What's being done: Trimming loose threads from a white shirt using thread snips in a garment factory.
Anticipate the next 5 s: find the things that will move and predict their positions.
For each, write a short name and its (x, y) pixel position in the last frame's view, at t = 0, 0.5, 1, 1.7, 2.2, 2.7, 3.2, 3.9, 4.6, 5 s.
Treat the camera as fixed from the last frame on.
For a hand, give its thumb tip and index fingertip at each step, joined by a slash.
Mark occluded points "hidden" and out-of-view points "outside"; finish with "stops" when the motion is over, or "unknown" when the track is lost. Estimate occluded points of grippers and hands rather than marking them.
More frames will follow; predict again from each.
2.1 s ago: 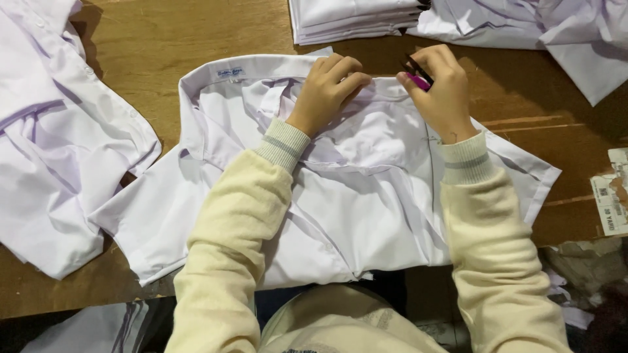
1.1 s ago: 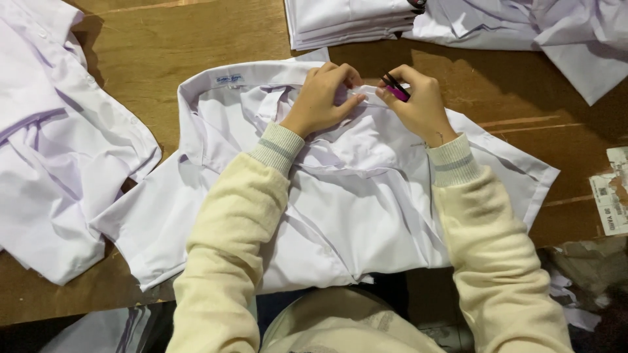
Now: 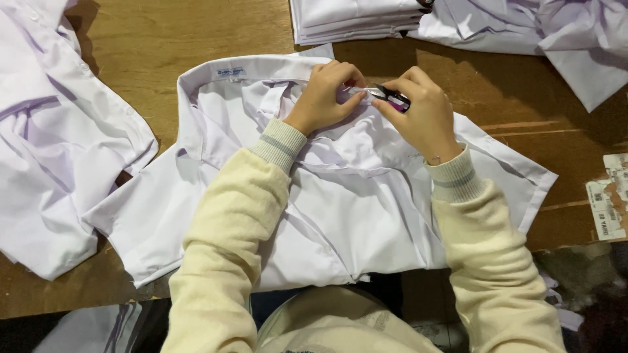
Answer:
white short-sleeved shirt with blue collar label: (329, 176) (327, 176) (329, 176) (330, 178) (331, 176) (336, 169) (335, 166) stops
magenta and black thread snips: (389, 95) (387, 98) (388, 99) (405, 88) (421, 78) (442, 64) (450, 74) (470, 65) (468, 68) (455, 75)
left hand: (365, 93)/(360, 91) (364, 97)/(360, 85) (364, 96)/(361, 86) (366, 99)/(362, 85) (307, 55)/(296, 42) (299, 4)/(285, 15) outside/(267, 5) (275, 11)/(266, 23) (275, 15)/(271, 15) (275, 49)/(261, 37)
right hand: (374, 101)/(384, 89) (372, 102)/(382, 95) (372, 101)/(381, 96) (388, 86)/(398, 77) (394, 86)/(405, 69) (424, 54)/(439, 64) (429, 77)/(441, 75) (452, 69)/(453, 77) (446, 72)/(449, 76) (438, 76)/(443, 80)

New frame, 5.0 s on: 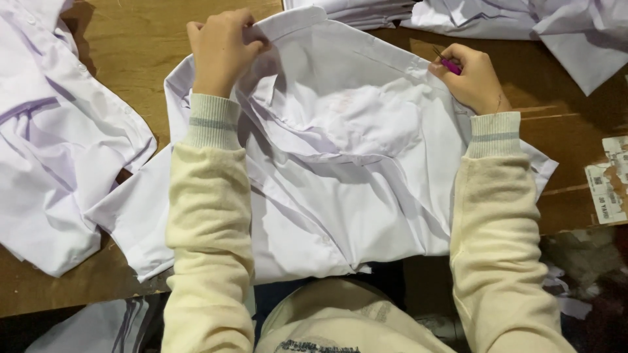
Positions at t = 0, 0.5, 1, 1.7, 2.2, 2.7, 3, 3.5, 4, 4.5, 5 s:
magenta and black thread snips: (448, 64) (475, 53) (458, 59) (393, 89) (385, 109) (385, 110) (395, 96) (405, 84) (394, 96) (385, 137) (382, 146)
left hand: (267, 44)/(253, 33) outside/(230, 9) (306, 29)/(304, 12) (351, 132)/(348, 103) (350, 106)/(344, 104) (347, 90)/(347, 95) (222, 34)/(227, 25) (129, 18)/outside (292, 41)/(312, 33) (338, 139)/(347, 122) (344, 128)/(353, 115)
right hand: (432, 66)/(437, 69) (444, 58)/(462, 60) (437, 65)/(451, 66) (385, 95)/(386, 84) (375, 123)/(376, 108) (374, 120)/(376, 108) (384, 106)/(387, 94) (394, 94)/(394, 80) (377, 121)/(379, 101) (383, 164)/(383, 147) (389, 172)/(389, 156)

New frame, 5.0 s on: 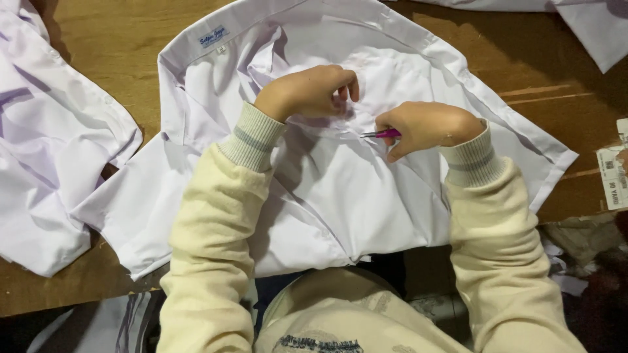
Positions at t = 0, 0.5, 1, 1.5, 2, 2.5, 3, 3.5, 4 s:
white short-sleeved shirt with blue collar label: (320, 141) (320, 141) (320, 141) (320, 141) (320, 141) (330, 141) (339, 153) (340, 150) (323, 147)
magenta and black thread snips: (384, 134) (388, 132) (390, 131) (410, 95) (411, 63) (425, 61) (547, 113) (539, 105) (524, 41)
left hand: (344, 116)/(352, 102) (348, 109)/(354, 108) (342, 93)/(350, 102) (340, 96)/(352, 98) (361, 187)/(380, 150) (353, 201)/(378, 166) (340, 257)/(356, 236) (410, 172)/(413, 166) (325, 104)/(335, 104)
right hand: (392, 162)/(391, 145) (390, 162)/(395, 148) (388, 160)/(396, 147) (398, 113)/(403, 108) (394, 87)/(409, 68) (409, 84)/(415, 71) (516, 125)/(526, 119) (519, 110)/(532, 108) (494, 37)/(516, 41)

